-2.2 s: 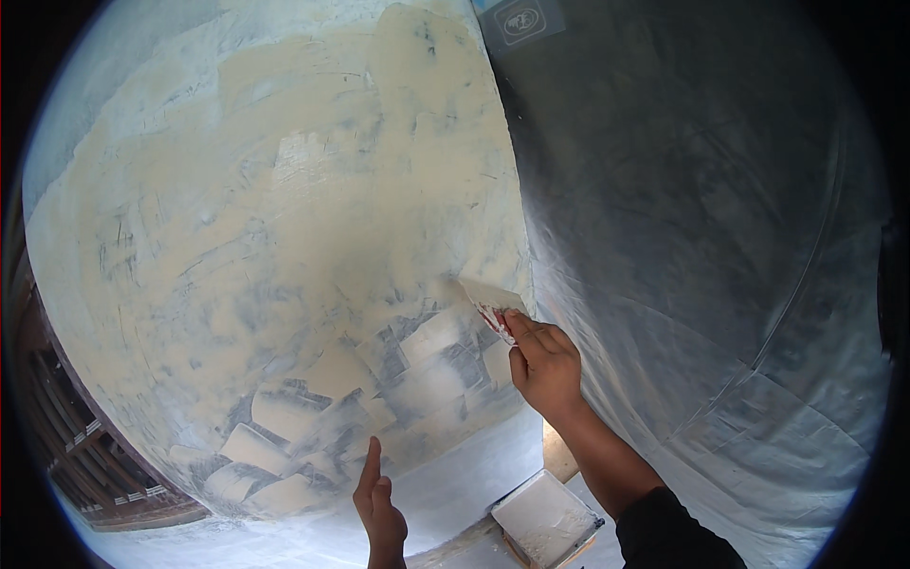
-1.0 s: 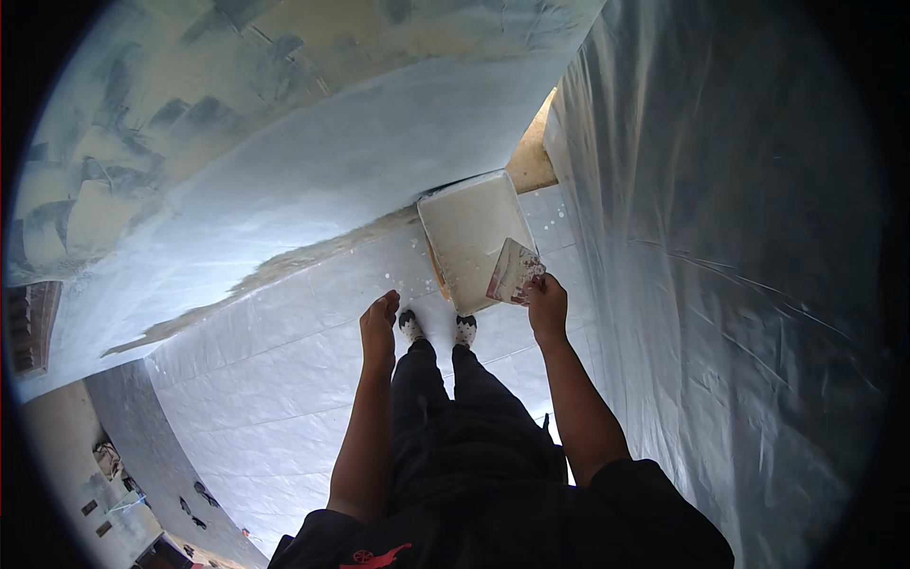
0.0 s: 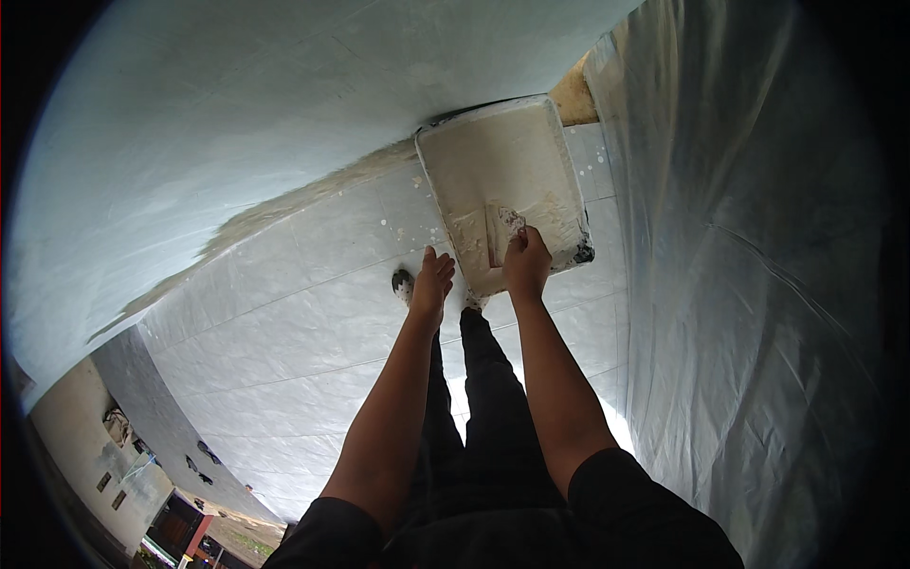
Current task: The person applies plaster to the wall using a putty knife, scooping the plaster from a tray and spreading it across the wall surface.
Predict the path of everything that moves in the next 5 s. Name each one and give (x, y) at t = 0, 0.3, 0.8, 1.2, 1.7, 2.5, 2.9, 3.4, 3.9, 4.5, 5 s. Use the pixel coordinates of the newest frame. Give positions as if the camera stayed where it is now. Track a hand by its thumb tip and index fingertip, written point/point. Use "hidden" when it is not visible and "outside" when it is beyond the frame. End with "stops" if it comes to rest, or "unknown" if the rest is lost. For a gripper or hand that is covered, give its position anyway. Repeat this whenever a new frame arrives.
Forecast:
red plaster-covered putty knife: (505, 233) (494, 236) (478, 246) (485, 233) (494, 238) (508, 236) (483, 251) (479, 250) (485, 245) (494, 239) (515, 237)
right hand: (514, 235)/(516, 231) (508, 235)/(511, 232) (499, 241)/(501, 239) (497, 233)/(501, 230) (506, 239)/(510, 238) (519, 240)/(521, 238) (503, 248)/(504, 245) (498, 246)/(499, 247) (499, 242)/(497, 244) (513, 239)/(508, 237) (541, 250)/(534, 241)

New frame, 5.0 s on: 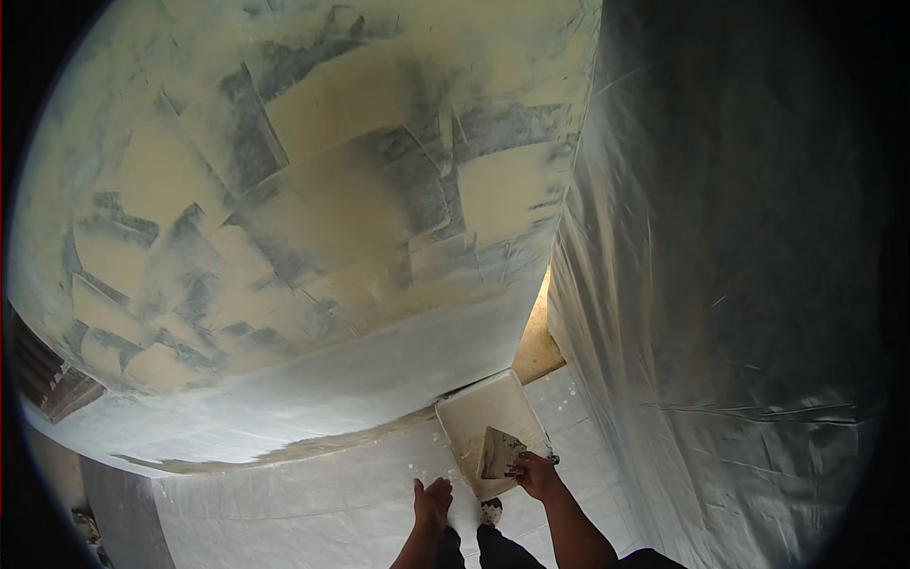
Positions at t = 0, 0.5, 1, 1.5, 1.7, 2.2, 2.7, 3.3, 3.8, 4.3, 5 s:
red plaster-covered putty knife: (500, 454) (510, 326) outside (538, 6) outside outside outside outside (520, 92) (524, 109) (553, 8)
left hand: (413, 478)/(442, 478) (371, 433)/(407, 431) (360, 430)/(400, 420) (322, 370)/(347, 337) (344, 369)/(364, 336) (333, 373)/(353, 337) (329, 382)/(349, 345) (330, 402)/(345, 359) (334, 406)/(348, 361) unknown
right hand: (517, 458)/(513, 455) (534, 351)/(523, 327) (541, 27)/outside (566, 85)/(555, 17) (509, 41)/outside (559, 12)/outside (578, 65)/outside (582, 46)/outside (553, 164)/(533, 105) (555, 168)/(531, 113) (584, 91)/(566, 27)

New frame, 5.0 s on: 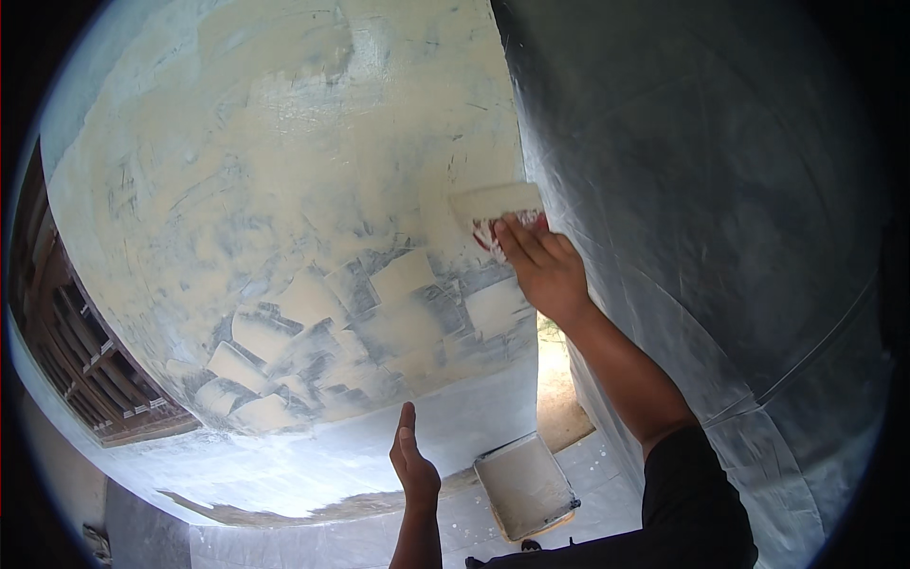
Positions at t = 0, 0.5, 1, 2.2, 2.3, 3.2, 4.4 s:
red plaster-covered putty knife: (498, 212) (497, 271) (504, 276) (468, 213) (472, 235) (529, 335) (504, 501)
right hand: (520, 255)/(504, 225) (519, 311)/(503, 290) (520, 314)/(504, 293) (487, 239)/(470, 215) (492, 266)/(474, 244) (545, 365)/(535, 345) (521, 513)/(522, 505)

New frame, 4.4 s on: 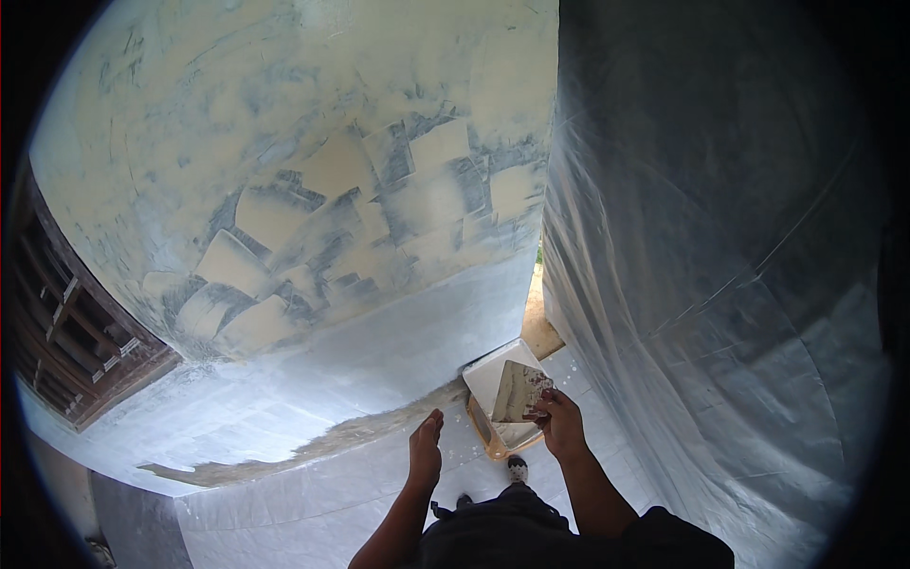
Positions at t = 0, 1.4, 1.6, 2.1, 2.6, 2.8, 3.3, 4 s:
red plaster-covered putty knife: (520, 393) (543, 410) (542, 415) (508, 430) (533, 414) (546, 417) (524, 417) (511, 426)
left hand: (430, 420)/(438, 412) (474, 430)/(483, 441) stops
right hand: (539, 403)/(538, 395) (556, 408)/(557, 406) (551, 411)/(552, 408) (522, 426)/(521, 422) (544, 414)/(545, 413) (552, 417)/(553, 416) (536, 417)/(536, 415) (523, 423)/(524, 420)

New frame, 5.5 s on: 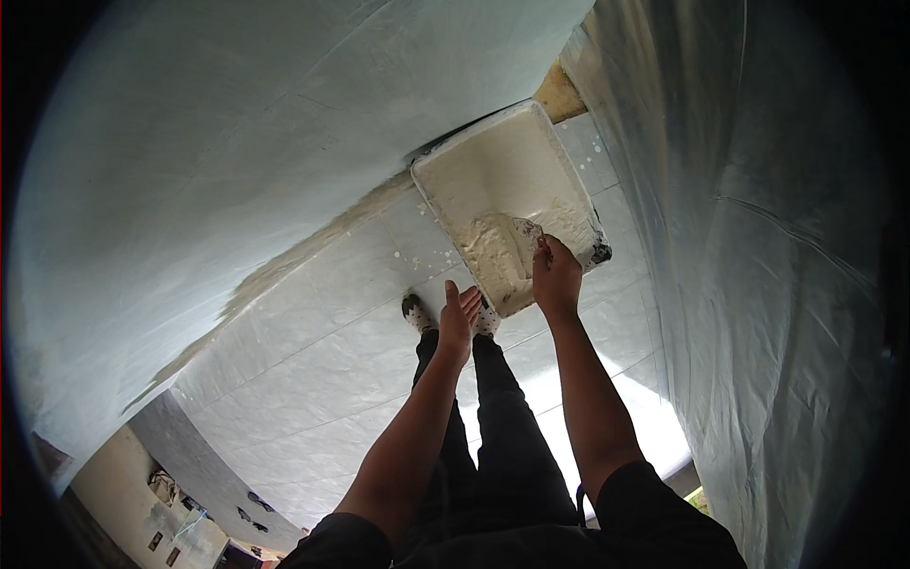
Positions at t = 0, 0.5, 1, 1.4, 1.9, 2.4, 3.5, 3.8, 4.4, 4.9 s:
red plaster-covered putty knife: (519, 245) (494, 265) (492, 269) (507, 246) (490, 256) (496, 266) (492, 261) (492, 257) (496, 268) (497, 262)
right hand: (533, 253)/(531, 247) (515, 264)/(513, 256) (515, 264)/(514, 257) (521, 258)/(519, 252) (516, 254)/(514, 247) (514, 265)/(512, 257) (518, 257)/(517, 249) (514, 257)/(513, 250) (521, 267)/(519, 257) (520, 256)/(520, 251)

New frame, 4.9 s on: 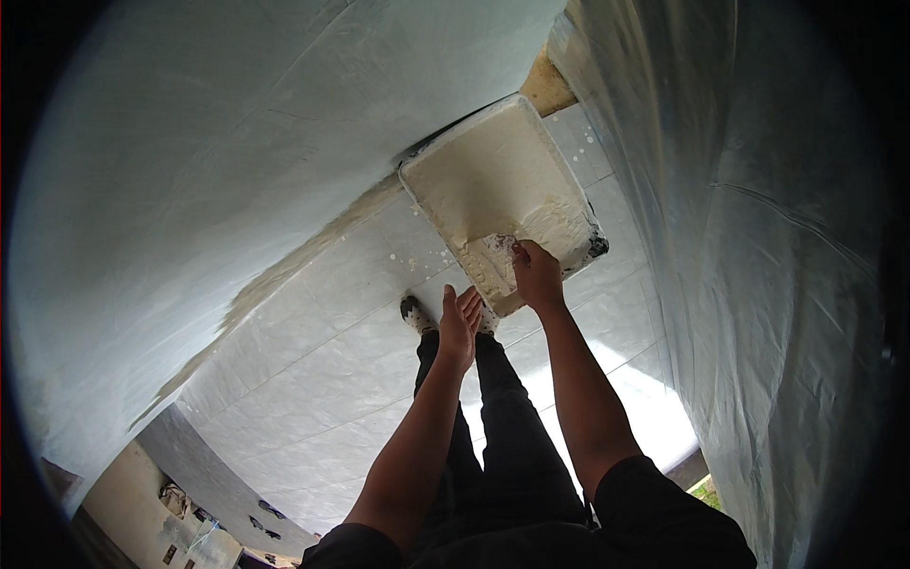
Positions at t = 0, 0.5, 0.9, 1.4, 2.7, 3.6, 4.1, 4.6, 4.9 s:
red plaster-covered putty knife: (495, 262) (513, 258) (518, 256) (530, 239) (73, 440) hidden hidden hidden hidden
right hand: (517, 254)/(517, 249) (530, 257)/(525, 252) (542, 260)/(538, 252) (560, 255)/(552, 245) (91, 464)/(82, 448) unknown

